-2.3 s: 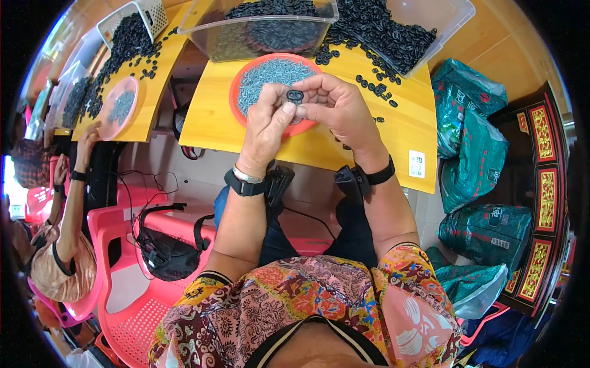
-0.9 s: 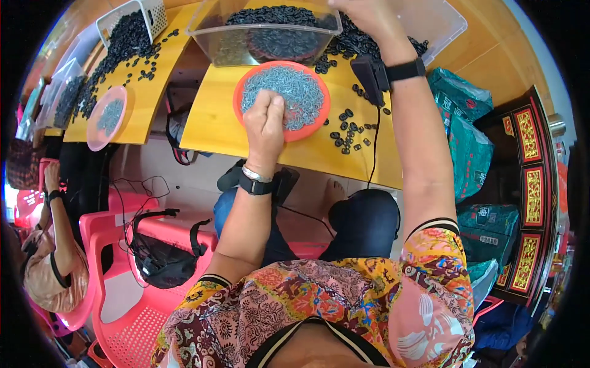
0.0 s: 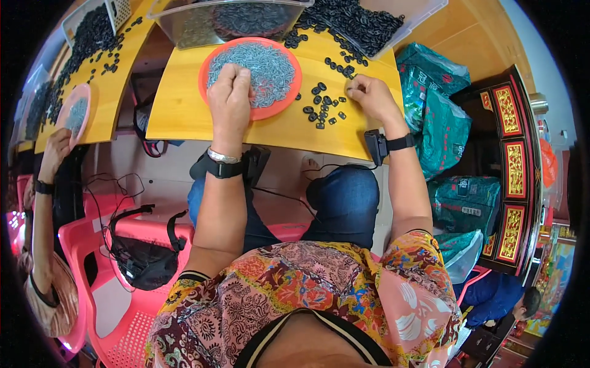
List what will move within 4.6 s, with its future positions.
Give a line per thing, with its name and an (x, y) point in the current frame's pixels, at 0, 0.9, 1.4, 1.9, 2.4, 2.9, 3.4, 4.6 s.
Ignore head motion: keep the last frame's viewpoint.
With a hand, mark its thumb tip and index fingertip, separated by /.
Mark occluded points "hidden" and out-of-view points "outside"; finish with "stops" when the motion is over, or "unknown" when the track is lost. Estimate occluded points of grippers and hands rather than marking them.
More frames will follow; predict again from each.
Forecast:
small black plastic cord lock insert: hidden (249, 71) (236, 68) (238, 69) (239, 68) (272, 89) (254, 74) (250, 74)
tiny metal spring: hidden hidden hidden hidden (274, 73) (276, 89) hidden hidden
left hand: (245, 71)/(249, 79) (244, 73)/(255, 79) (232, 72)/(242, 74) (236, 71)/(242, 77) (237, 70)/(245, 76) (267, 91)/(267, 93) (254, 79)/(259, 86) (249, 78)/(255, 85)
right hand: (349, 94)/(351, 94) (259, 76)/(254, 68) (259, 75)/(257, 67) (268, 76)/(267, 73) (279, 69)/(276, 68) (283, 88)/(282, 82) (279, 85)/(279, 82) (268, 82)/(272, 82)

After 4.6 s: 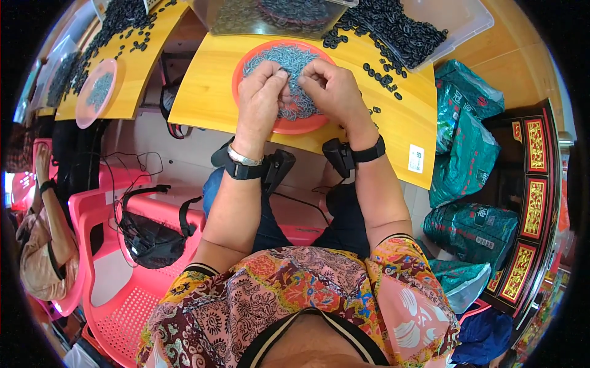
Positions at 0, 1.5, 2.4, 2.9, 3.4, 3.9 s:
small black plastic cord lock insert: (283, 70) (281, 68) (293, 74) (306, 80) stops
tiny metal spring: hidden (294, 85) (309, 72) (311, 77) (306, 79) hidden
left hand: (282, 73)/(287, 81) (277, 71)/(285, 73) (291, 76)/(297, 80) (303, 85)/(307, 89) (301, 87)/(303, 91) (297, 82)/(300, 89)
right hand: (302, 80)/(306, 81) (297, 88)/(298, 91) (314, 76)/(311, 73) (320, 79)/(317, 74) (315, 80)/(316, 78) (326, 75)/(321, 67)

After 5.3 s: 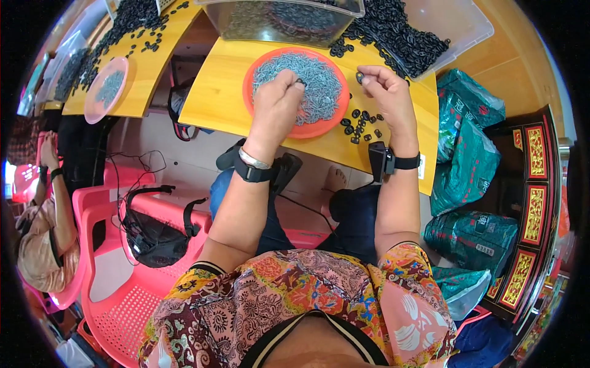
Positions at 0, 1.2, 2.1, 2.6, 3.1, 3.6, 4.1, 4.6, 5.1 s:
black oval plastic cord lock: (360, 78) (328, 79) (318, 80) (312, 82) (320, 77) stops
right hand: (364, 81)/(359, 72) (337, 80)/(323, 68) (323, 82)/(317, 72) (318, 85)/(314, 77) (330, 78)/(324, 72) (326, 80)/(321, 73) stops

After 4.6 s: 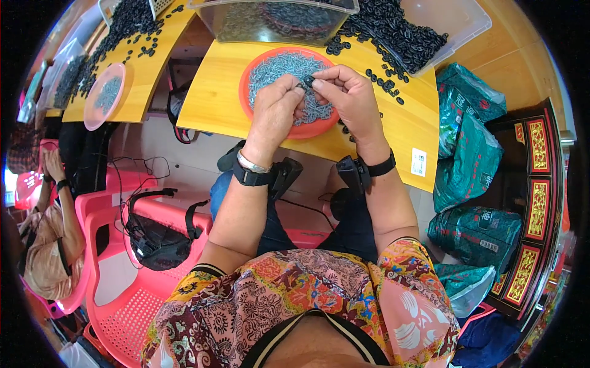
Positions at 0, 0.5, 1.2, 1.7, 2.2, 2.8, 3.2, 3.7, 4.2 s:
black oval plastic cord lock: (309, 81) (312, 79) (307, 82) (304, 83) (313, 84) (315, 88) (313, 91) (308, 95) (305, 91)
left hand: (299, 91)/(301, 99) (301, 91)/(303, 98) (300, 89)/(300, 99) (298, 88)/(302, 98) (306, 93)/(305, 99) (310, 98)/(306, 88) (305, 97)/(309, 90) (298, 94)/(302, 104) (296, 88)/(302, 101)
right hand: (316, 84)/(313, 76) (319, 82)/(314, 74) (315, 85)/(310, 77) (309, 93)/(307, 81) (311, 97)/(314, 79) (319, 102)/(315, 82) (314, 105)/(311, 86) (314, 105)/(304, 92) (311, 103)/(300, 85)

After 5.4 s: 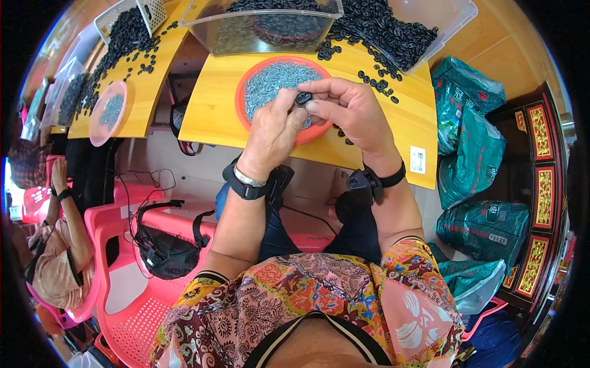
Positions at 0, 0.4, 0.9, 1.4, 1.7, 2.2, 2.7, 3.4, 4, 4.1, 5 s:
left hand: (304, 109)/(301, 101) (295, 108)/(301, 107) (289, 100)/(295, 110) (288, 100)/(294, 106) (289, 100)/(294, 107) (294, 102)/(298, 108) (290, 103)/(292, 106) (293, 105)/(296, 109) (295, 104)/(300, 109) (298, 105)/(301, 107) (298, 106)/(302, 115)
right hand: (312, 104)/(302, 90) (306, 110)/(297, 96) (301, 110)/(292, 96) (302, 109)/(294, 92) (302, 108)/(296, 92) (305, 109)/(298, 95) (301, 111)/(292, 96) (304, 111)/(296, 97) (308, 108)/(297, 93) (308, 110)/(298, 93) (306, 114)/(299, 103)

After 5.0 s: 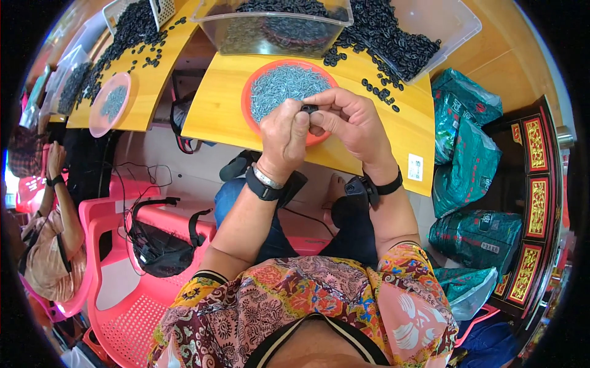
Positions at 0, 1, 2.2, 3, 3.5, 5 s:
small black plastic cord lock insert: hidden hidden (359, 104) (293, 99) (276, 94) (299, 102)
left hand: (305, 110)/(307, 119) (279, 87)/(286, 96) (295, 91)/(300, 101) (289, 102)/(294, 110) (273, 96)/(279, 101) (292, 103)/(296, 113)
right hand: (312, 119)/(305, 107) (379, 87)/(380, 81) (359, 103)/(362, 105) (303, 103)/(302, 102) (311, 102)/(311, 101) (306, 109)/(304, 105)

